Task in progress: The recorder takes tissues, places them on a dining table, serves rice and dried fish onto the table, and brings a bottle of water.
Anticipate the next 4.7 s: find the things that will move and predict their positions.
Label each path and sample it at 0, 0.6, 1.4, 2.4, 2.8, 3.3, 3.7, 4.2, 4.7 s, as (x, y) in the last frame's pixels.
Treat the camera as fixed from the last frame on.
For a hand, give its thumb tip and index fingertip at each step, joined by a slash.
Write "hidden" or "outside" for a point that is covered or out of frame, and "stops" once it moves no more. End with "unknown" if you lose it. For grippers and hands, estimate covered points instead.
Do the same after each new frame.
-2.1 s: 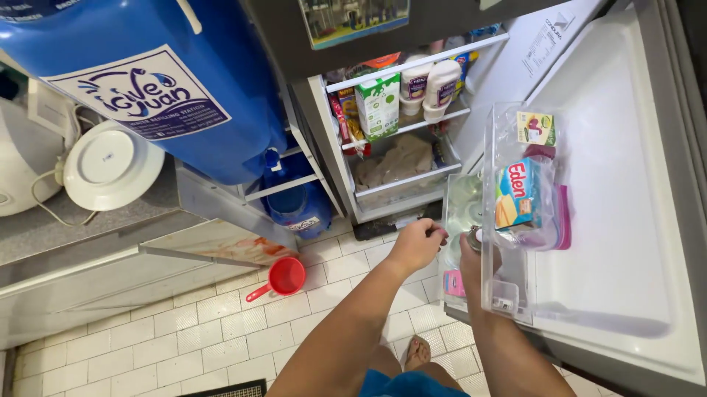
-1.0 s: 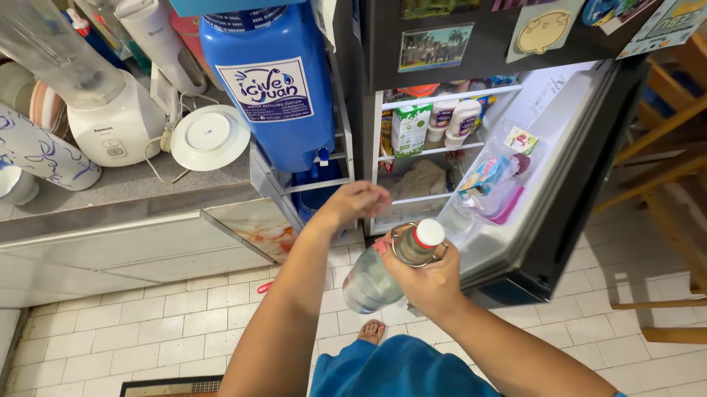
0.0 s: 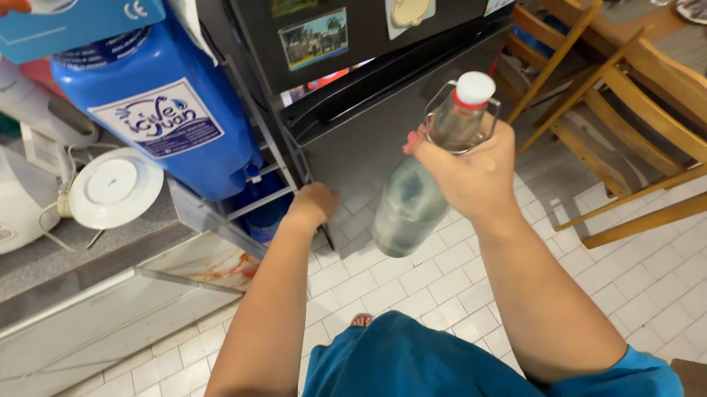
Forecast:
clear glass swing-top water bottle: (428, 176) (575, 122) outside outside outside outside outside outside outside
dark lower refrigerator door: (381, 149) (390, 134) stops
left hand: (341, 189)/(324, 197) (556, 197)/(540, 131) outside outside outside outside outside outside outside
right hand: (420, 138)/(428, 129) (579, 81)/(596, 68) outside outside outside outside outside outside outside

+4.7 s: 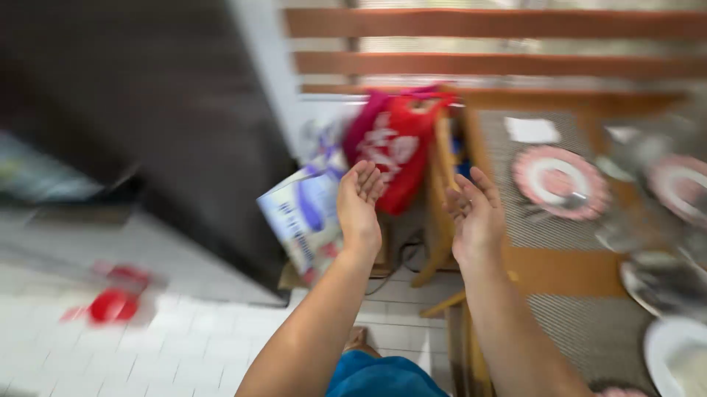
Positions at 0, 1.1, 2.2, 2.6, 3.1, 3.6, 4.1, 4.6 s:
left hand: (350, 176)/(364, 164) outside outside outside outside outside outside outside
right hand: (471, 187)/(474, 173) outside outside outside outside outside outside outside

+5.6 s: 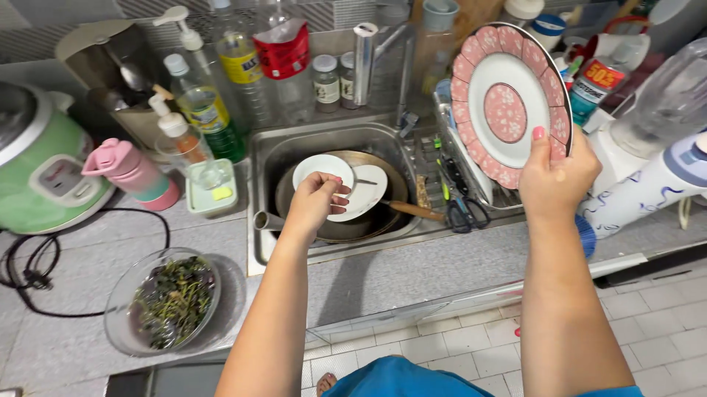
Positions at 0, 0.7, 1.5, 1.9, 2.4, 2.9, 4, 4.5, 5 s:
pink-rimmed plate with white underside: (509, 108) (484, 147) (514, 146) (653, 185) (653, 185) (653, 185) (653, 185) hidden hidden
glass bowl of cooked leafy greens: (166, 301) (166, 301) (166, 301) (166, 301) (277, 202) (262, 212) hidden hidden hidden
left hand: (335, 180)/(340, 182) (437, 161)/(435, 158) (412, 166)/(412, 159) (300, 137)/(305, 132) (249, 198)/(269, 192) (254, 204)/(278, 195) outside outside unknown
right hand: (539, 134)/(545, 125) (511, 169)/(515, 154) (512, 172)/(532, 164) (401, 182)/(394, 168) (350, 200)/(336, 190) (367, 208)/(351, 194) unknown

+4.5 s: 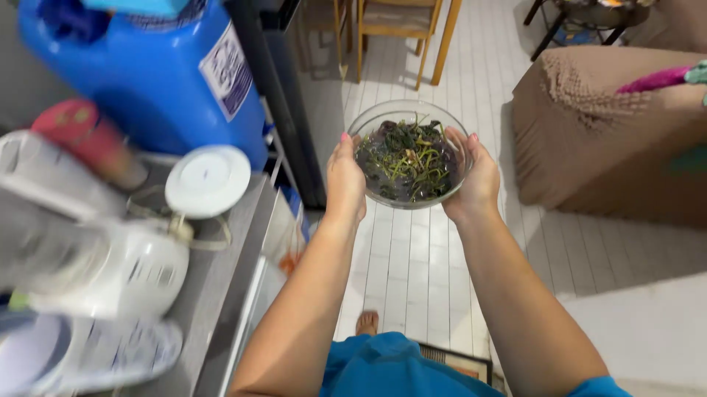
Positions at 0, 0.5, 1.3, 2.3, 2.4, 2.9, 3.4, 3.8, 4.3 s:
glass bowl of cooked leafy greens: (409, 156) outside outside outside outside outside outside stops
left hand: (341, 135)/(359, 134) (391, 1)/(402, 11) outside outside outside outside outside outside outside
right hand: (475, 138)/(448, 130) (499, 2)/(475, 1) outside outside outside outside outside outside outside

